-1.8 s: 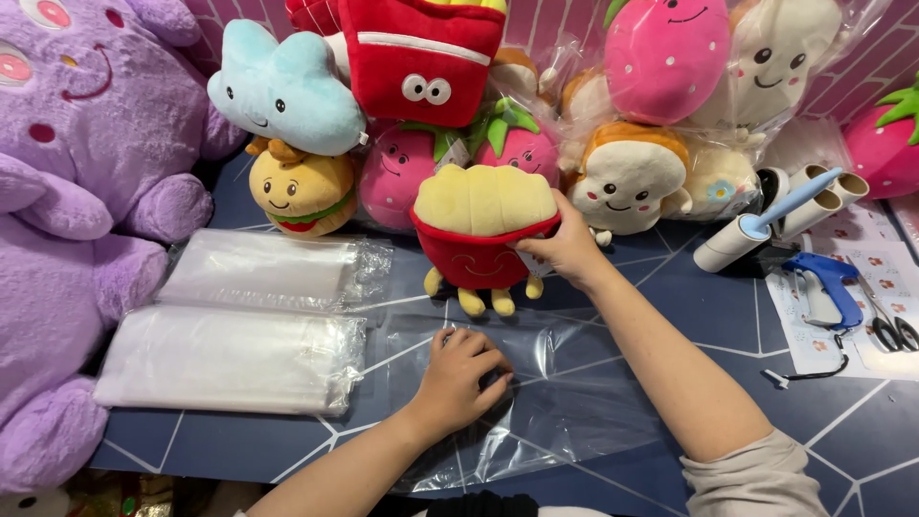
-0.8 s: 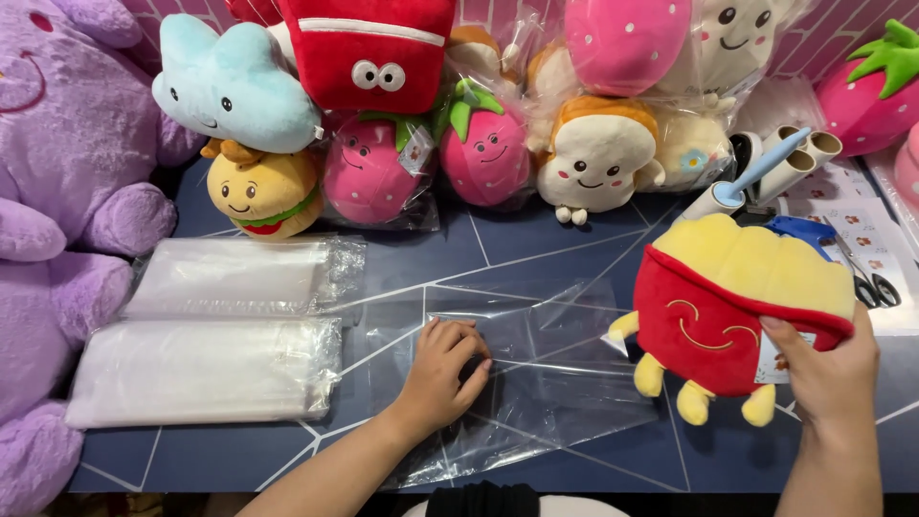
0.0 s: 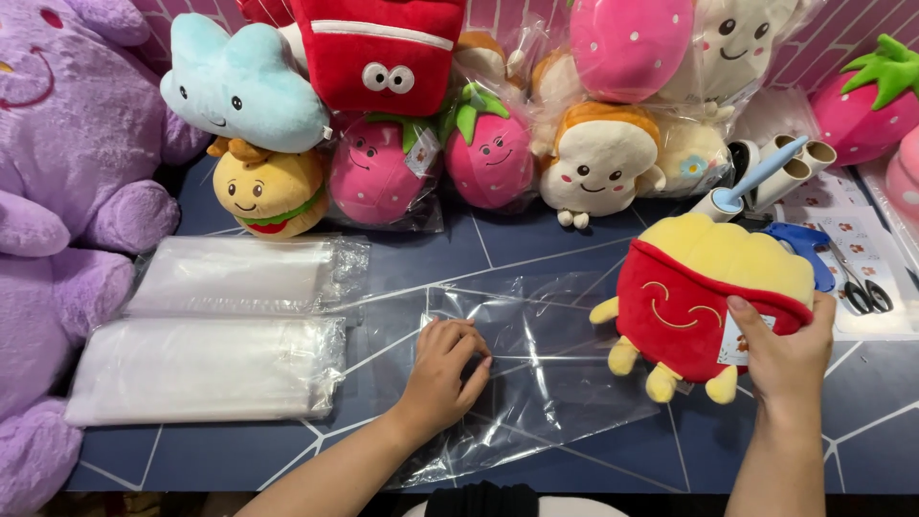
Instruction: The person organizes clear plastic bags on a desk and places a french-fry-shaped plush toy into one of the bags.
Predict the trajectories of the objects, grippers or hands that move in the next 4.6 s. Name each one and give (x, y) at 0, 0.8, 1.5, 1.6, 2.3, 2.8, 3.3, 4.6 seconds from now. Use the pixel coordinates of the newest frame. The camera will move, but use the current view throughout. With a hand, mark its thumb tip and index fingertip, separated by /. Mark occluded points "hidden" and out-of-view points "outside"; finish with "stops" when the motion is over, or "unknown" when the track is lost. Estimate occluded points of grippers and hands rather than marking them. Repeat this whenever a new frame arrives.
smiling french-fry plush with yellow legs: (709, 304) (608, 297) (609, 288) (613, 281) (566, 273) (521, 229) (526, 245) (560, 267)
clear plastic bag: (517, 373) (487, 373) (484, 384) (489, 378) (493, 379) (498, 367) (508, 368) (547, 382)
left hand: (486, 362)/(484, 359) (500, 374)/(489, 365) (543, 292)/(528, 282) (546, 288)/(542, 270) (520, 280)/(524, 262) (497, 237)/(493, 236) (498, 249)/(498, 249) (489, 275)/(484, 260)
right hand: (735, 297)/(784, 288) (651, 309)/(643, 301) (647, 295)/(653, 288) (650, 291)/(656, 275) (640, 292)/(636, 218) (596, 292)/(583, 292) (622, 288)/(616, 296) (637, 261)/(635, 268)

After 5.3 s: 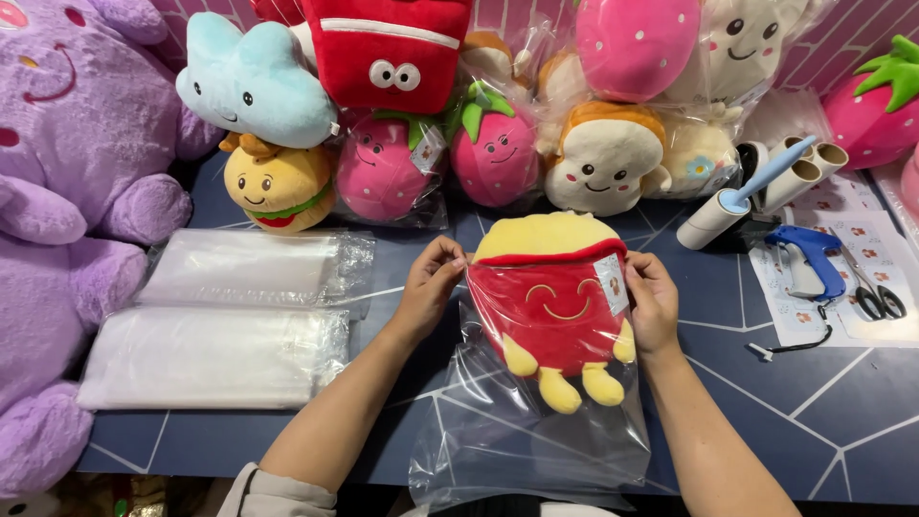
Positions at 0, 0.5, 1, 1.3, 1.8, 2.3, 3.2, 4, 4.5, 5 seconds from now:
smiling french-fry plush with yellow legs: (551, 302) (540, 316) (528, 363) (535, 343) (538, 279) (531, 279) (529, 282) (530, 274) (525, 257) (521, 242)
clear plastic bag: (540, 376) (527, 373) (526, 372) (531, 350) (538, 267) (535, 252) (534, 263) (533, 257) (529, 234) (524, 225)
left hand: (463, 260)/(461, 260) (459, 264)/(461, 272) (451, 254)/(452, 255) (446, 244)/(448, 244) (426, 202)/(427, 199) (405, 147)/(404, 151) (467, 186)/(464, 197) (502, 288)/(484, 258) (475, 280)/(465, 249) (495, 305)/(462, 250)
right hand: (629, 269)/(625, 276) (621, 273)/(614, 285) (632, 272)/(624, 279) (660, 272)/(656, 286) (695, 210)/(691, 208) (745, 141)/(734, 143) (719, 140)/(691, 126) (617, 270)/(605, 222) (552, 293)/(557, 270) (547, 291)/(564, 252)

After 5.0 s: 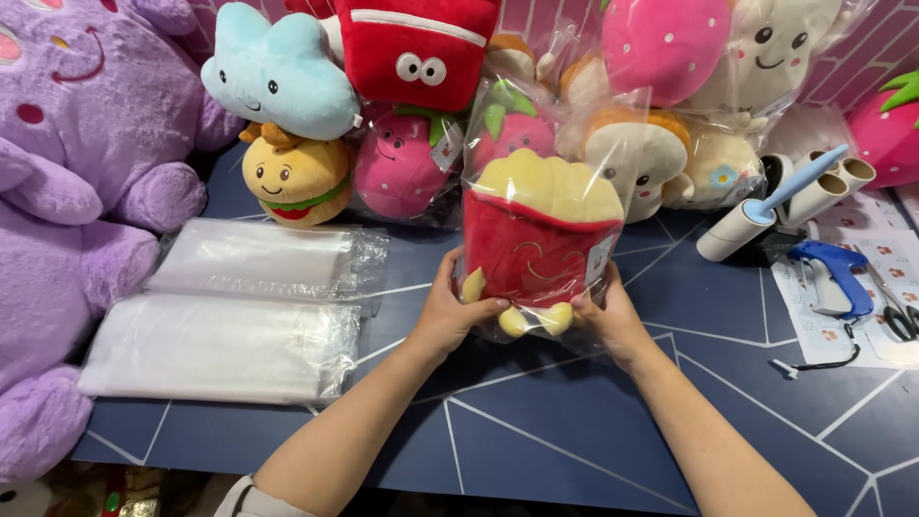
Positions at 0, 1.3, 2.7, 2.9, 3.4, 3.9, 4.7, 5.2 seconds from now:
smiling french-fry plush with yellow legs: (541, 241) (547, 238) (635, 216) (635, 218) (594, 246) (550, 274) (549, 290) (555, 264)
clear plastic bag: (546, 224) (554, 227) (630, 219) (627, 221) (596, 240) (550, 265) (555, 263) (559, 234)
left hand: (514, 304)/(480, 248) (532, 335)/(505, 243) (516, 306)/(514, 290) (517, 301)/(517, 303) (430, 239)/(445, 235) (510, 302)/(493, 241) (477, 198)/(489, 200) (491, 165)/(490, 167)
right hand: (568, 292)/(585, 255) (562, 311)/(564, 274) (677, 242)/(683, 227) (677, 238)/(680, 227) (631, 253)/(644, 234) (601, 290)/(611, 244) (664, 204)/(663, 209) (722, 178)/(729, 182)

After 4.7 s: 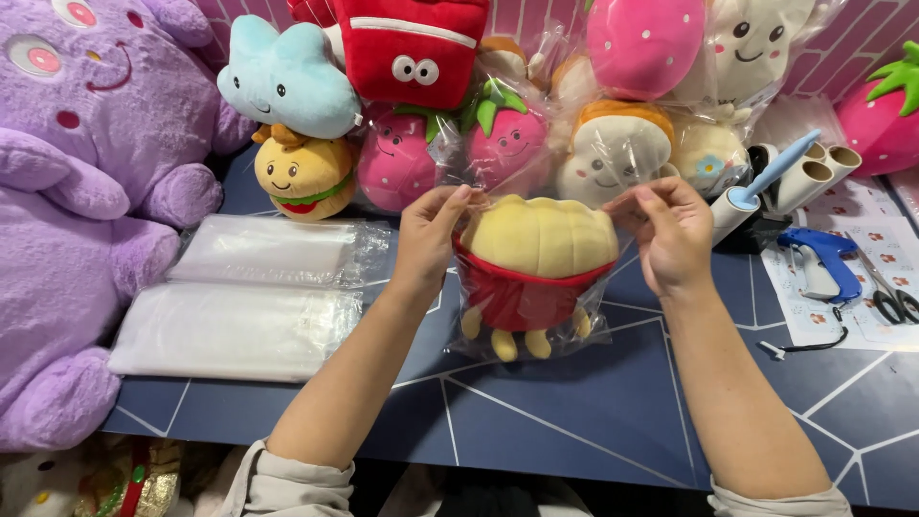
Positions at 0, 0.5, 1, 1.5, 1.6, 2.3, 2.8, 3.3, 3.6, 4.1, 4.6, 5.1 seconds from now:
smiling french-fry plush with yellow legs: (536, 273) (531, 241) (518, 275) (516, 276) (516, 275) (524, 243) (500, 249) (528, 221) (539, 249) (530, 218) (536, 250) (540, 233)
clear plastic bag: (540, 247) (534, 213) (524, 246) (522, 247) (521, 245) (529, 212) (511, 217) (538, 197) (545, 221) (538, 195) (544, 220) (548, 206)
left hand: (465, 187)/(477, 189) (468, 150)/(469, 153) (460, 169)/(466, 175) (435, 164)/(451, 161) (438, 162)/(451, 155) (448, 130)/(455, 130) (432, 124)/(438, 126) (423, 121)/(423, 125) (435, 128)/(427, 129) stops
right hand: (642, 189)/(641, 194) (683, 159)/(690, 163) (679, 177)/(652, 161) (654, 192)/(640, 176) (643, 190)/(637, 184) (684, 156)/(693, 158) (658, 171)/(654, 164) (709, 157)/(702, 157) (720, 148)/(713, 151) (707, 148)/(701, 150) (725, 151)/(717, 155) (724, 148)/(716, 152)

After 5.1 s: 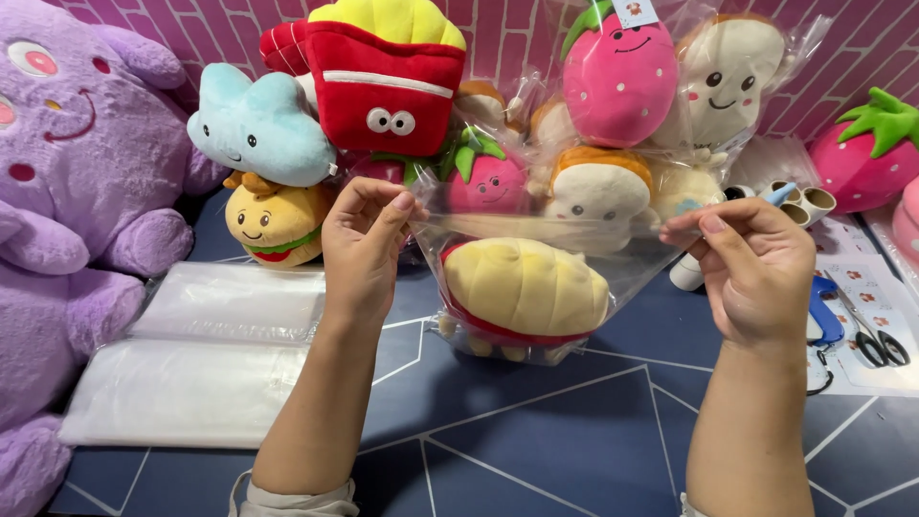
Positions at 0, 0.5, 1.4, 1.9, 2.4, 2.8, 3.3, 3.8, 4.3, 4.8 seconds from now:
smiling french-fry plush with yellow legs: (521, 302) (514, 301) (509, 288) (504, 295) (526, 280) (518, 276) (514, 273) (522, 287) (518, 291) (528, 289)
clear plastic bag: (528, 274) (519, 276) (514, 260) (513, 264) (530, 256) (521, 262) (515, 260) (522, 274) (517, 275) (528, 273)
left hand: (408, 197)/(400, 198) (408, 188)/(407, 188) (420, 206)/(398, 177) (405, 188)/(382, 178) (485, 310)/(467, 259) (479, 313)/(464, 273) (494, 341)/(474, 273) (459, 288)/(456, 263) (465, 272)/(466, 250) (491, 270)/(489, 247)
right hand: (705, 216)/(698, 219) (679, 203)/(674, 206) (701, 201)/(692, 202) (515, 356)/(529, 294) (561, 280)/(565, 278) (539, 333)/(546, 296) (548, 310)/(550, 292) (572, 281)/(571, 275) (599, 254)/(574, 233) (611, 246)/(588, 264)

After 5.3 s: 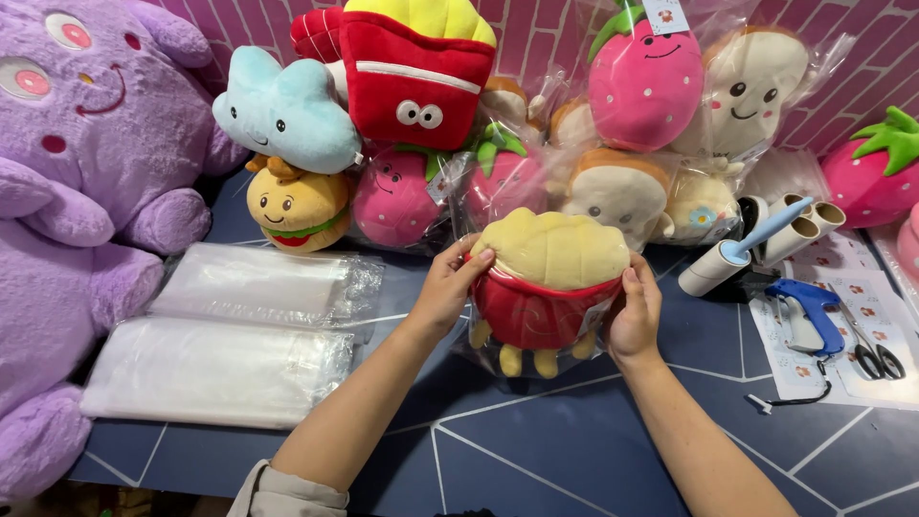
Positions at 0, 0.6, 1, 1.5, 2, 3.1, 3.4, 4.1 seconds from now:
smiling french-fry plush with yellow legs: (549, 287) (540, 306) (547, 296) (522, 287) (531, 282) (530, 289) (525, 288) (536, 291)
clear plastic bag: (549, 270) (543, 284) (550, 277) (528, 263) (540, 258) (539, 267) (533, 268) (542, 272)
left hand: (496, 250)/(499, 231) (483, 209)/(487, 194) (460, 204)/(464, 191) (429, 186)/(438, 192) (438, 187)/(420, 165) (448, 210)/(469, 192) (445, 203)/(466, 185) (450, 224)/(463, 187)
right hand: (630, 265)/(613, 250) (671, 230)/(652, 214) (702, 229)/(675, 221) (685, 220)/(681, 211) (692, 206)/(709, 211) (691, 220)/(680, 200) (664, 217)/(666, 206) (683, 222)/(678, 209)

